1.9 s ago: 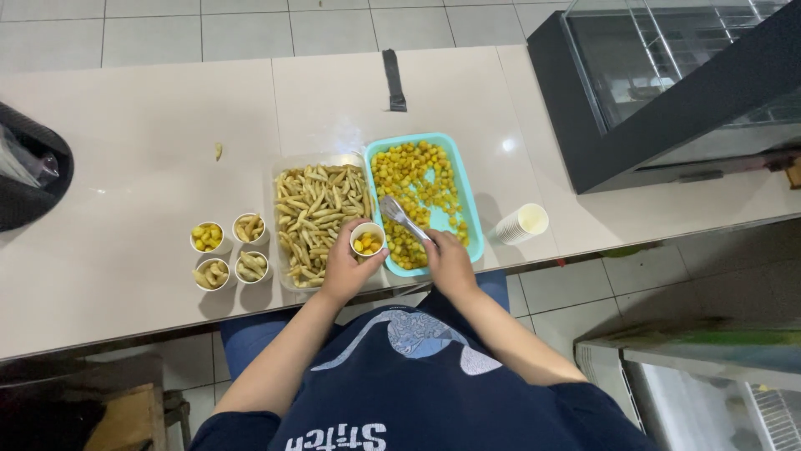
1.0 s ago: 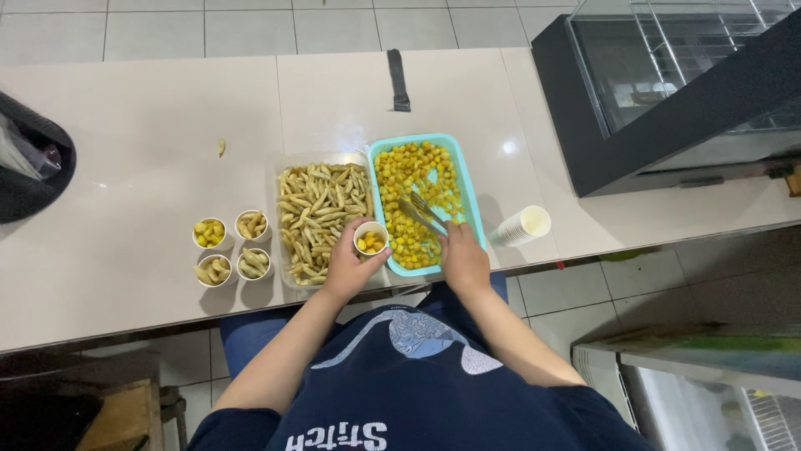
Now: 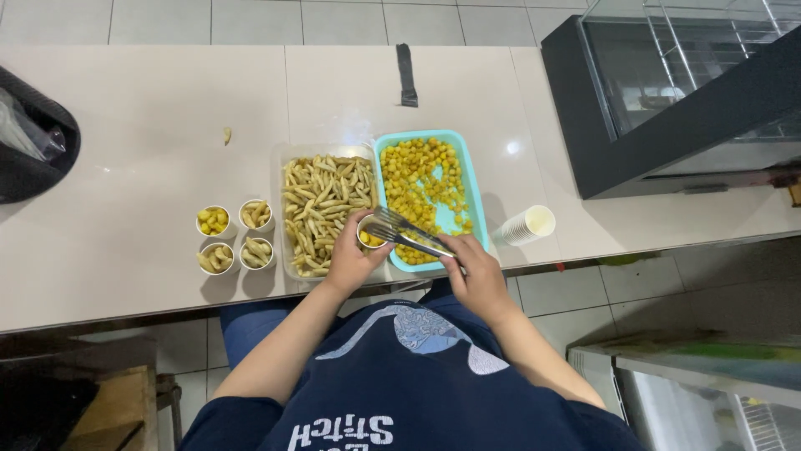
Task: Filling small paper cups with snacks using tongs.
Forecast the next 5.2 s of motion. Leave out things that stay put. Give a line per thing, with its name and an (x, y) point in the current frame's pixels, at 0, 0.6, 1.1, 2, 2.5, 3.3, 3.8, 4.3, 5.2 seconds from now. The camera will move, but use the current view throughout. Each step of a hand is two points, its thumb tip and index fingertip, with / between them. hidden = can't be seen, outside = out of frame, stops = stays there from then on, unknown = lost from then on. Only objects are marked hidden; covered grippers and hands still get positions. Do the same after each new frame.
metal tongs: (413, 236) (440, 242) (432, 211) (413, 229) (461, 226) (433, 189) (452, 217) (438, 222) (449, 218)
right hand: (443, 257)/(441, 237) (467, 255)/(467, 255) (453, 218)/(439, 227) (435, 248)/(436, 237) (479, 241)/(481, 236) (447, 207)/(453, 200) (468, 238)/(473, 223) (457, 244)/(462, 227) (468, 241)/(471, 230)

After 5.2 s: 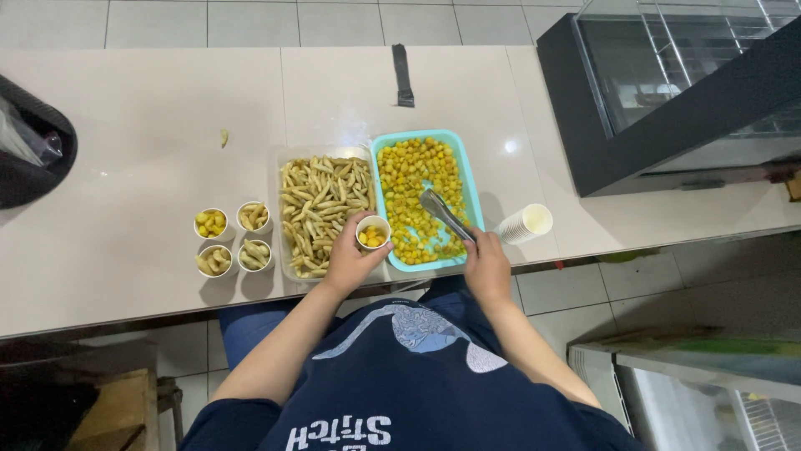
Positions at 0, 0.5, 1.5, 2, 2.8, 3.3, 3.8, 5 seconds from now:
metal tongs: (448, 218) (412, 235) (422, 227) (445, 215) (414, 156) (438, 201) (445, 197) (441, 215)
right hand: (467, 241)/(471, 230) (444, 253)/(443, 237) (440, 242)/(443, 251) (464, 223)/(442, 229) (436, 181)/(429, 162) (456, 223)/(449, 202) (464, 223)/(461, 203) (457, 238)/(458, 224)

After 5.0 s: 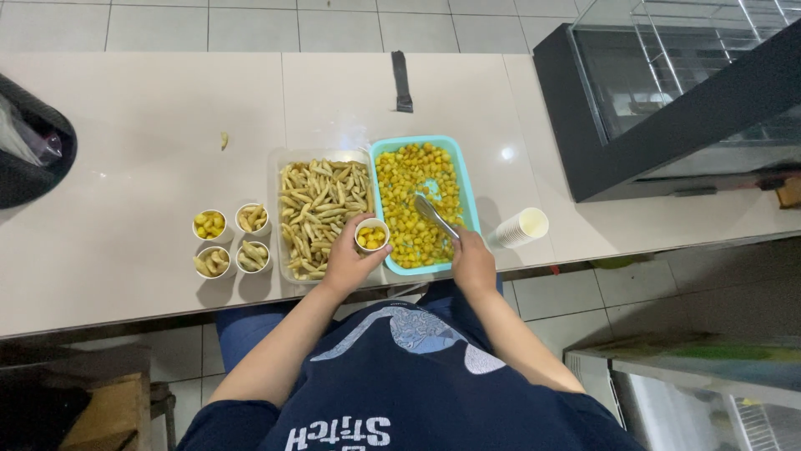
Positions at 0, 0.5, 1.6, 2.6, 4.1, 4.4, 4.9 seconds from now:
white paper cup of yellow snacks: (372, 236) (385, 225) (392, 238) stops
metal tongs: (439, 219) (457, 215) (450, 232) (461, 243) (451, 237) (436, 200) (424, 213)
left hand: (389, 248)/(372, 217) (402, 239)/(384, 205) (408, 255)/(398, 222) stops
right hand: (455, 242)/(456, 228) (477, 237)/(476, 227) (469, 250)/(472, 241) (485, 252)/(486, 252) (467, 252)/(468, 256) (445, 221)/(445, 229) (441, 233)/(450, 219)

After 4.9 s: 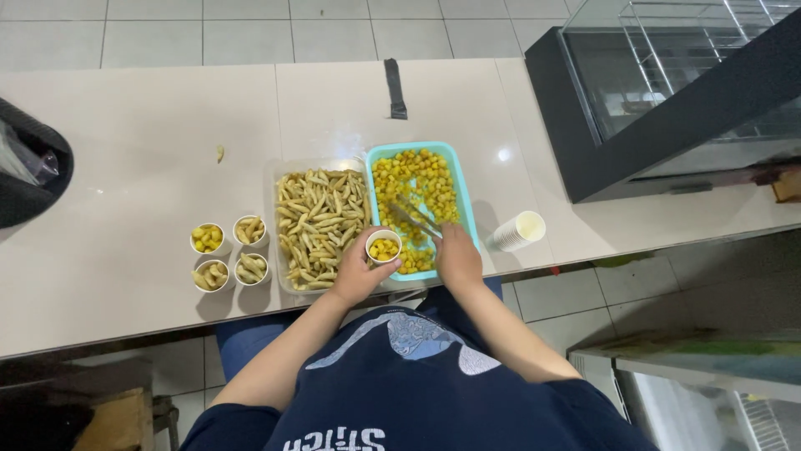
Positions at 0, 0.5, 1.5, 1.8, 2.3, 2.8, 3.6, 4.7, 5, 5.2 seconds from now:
metal tongs: (419, 219) (455, 247) (425, 214) (450, 230) (419, 233) (442, 222) (444, 223) (426, 225) (415, 234) (433, 220)
left hand: (399, 263)/(390, 234) (397, 262)/(389, 232) (396, 258)/(385, 228) (395, 257)/(381, 228) (391, 251)/(376, 225) (391, 252)/(375, 225) (393, 256)/(380, 228) (389, 250)/(372, 219) stops
right hand: (437, 239)/(445, 225) (476, 263)/(475, 268) (444, 235)/(452, 223) (470, 251)/(478, 240) (437, 248)/(437, 266) (464, 235)/(441, 243) (457, 247)/(464, 235) (457, 246)/(455, 230) (446, 254)/(444, 237) (458, 246)/(458, 228)

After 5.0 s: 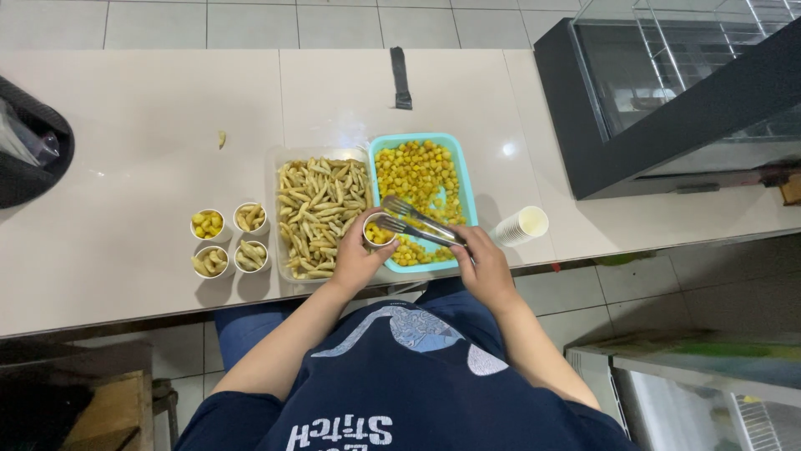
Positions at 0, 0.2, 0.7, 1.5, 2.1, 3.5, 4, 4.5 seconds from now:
metal tongs: (422, 225) (441, 211) (430, 233) (429, 194) (447, 220) (445, 215) (453, 201) (437, 180)
right hand: (453, 246)/(451, 229) (464, 239)/(465, 221) (452, 253)/(460, 241) (443, 210)/(446, 211) (466, 242)/(474, 227) (467, 239)/(472, 230) (463, 221)/(463, 225) (449, 198)/(452, 200)

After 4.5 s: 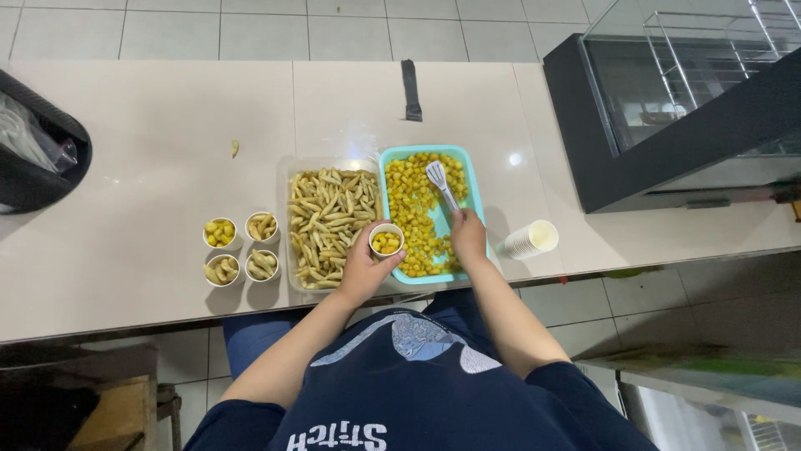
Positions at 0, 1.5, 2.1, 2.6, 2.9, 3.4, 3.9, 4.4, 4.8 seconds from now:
metal tongs: (446, 190) (470, 222) (443, 229) (458, 230) (455, 230) (440, 238) (448, 232) (443, 263) (433, 245)
right hand: (457, 209)/(460, 211) (485, 249)/(493, 237) (457, 252)/(464, 240) (476, 254)/(478, 244) (477, 255)/(479, 244) (473, 261)/(472, 244) (472, 262)/(472, 242) (468, 272)/(473, 274) (455, 253)/(453, 271)

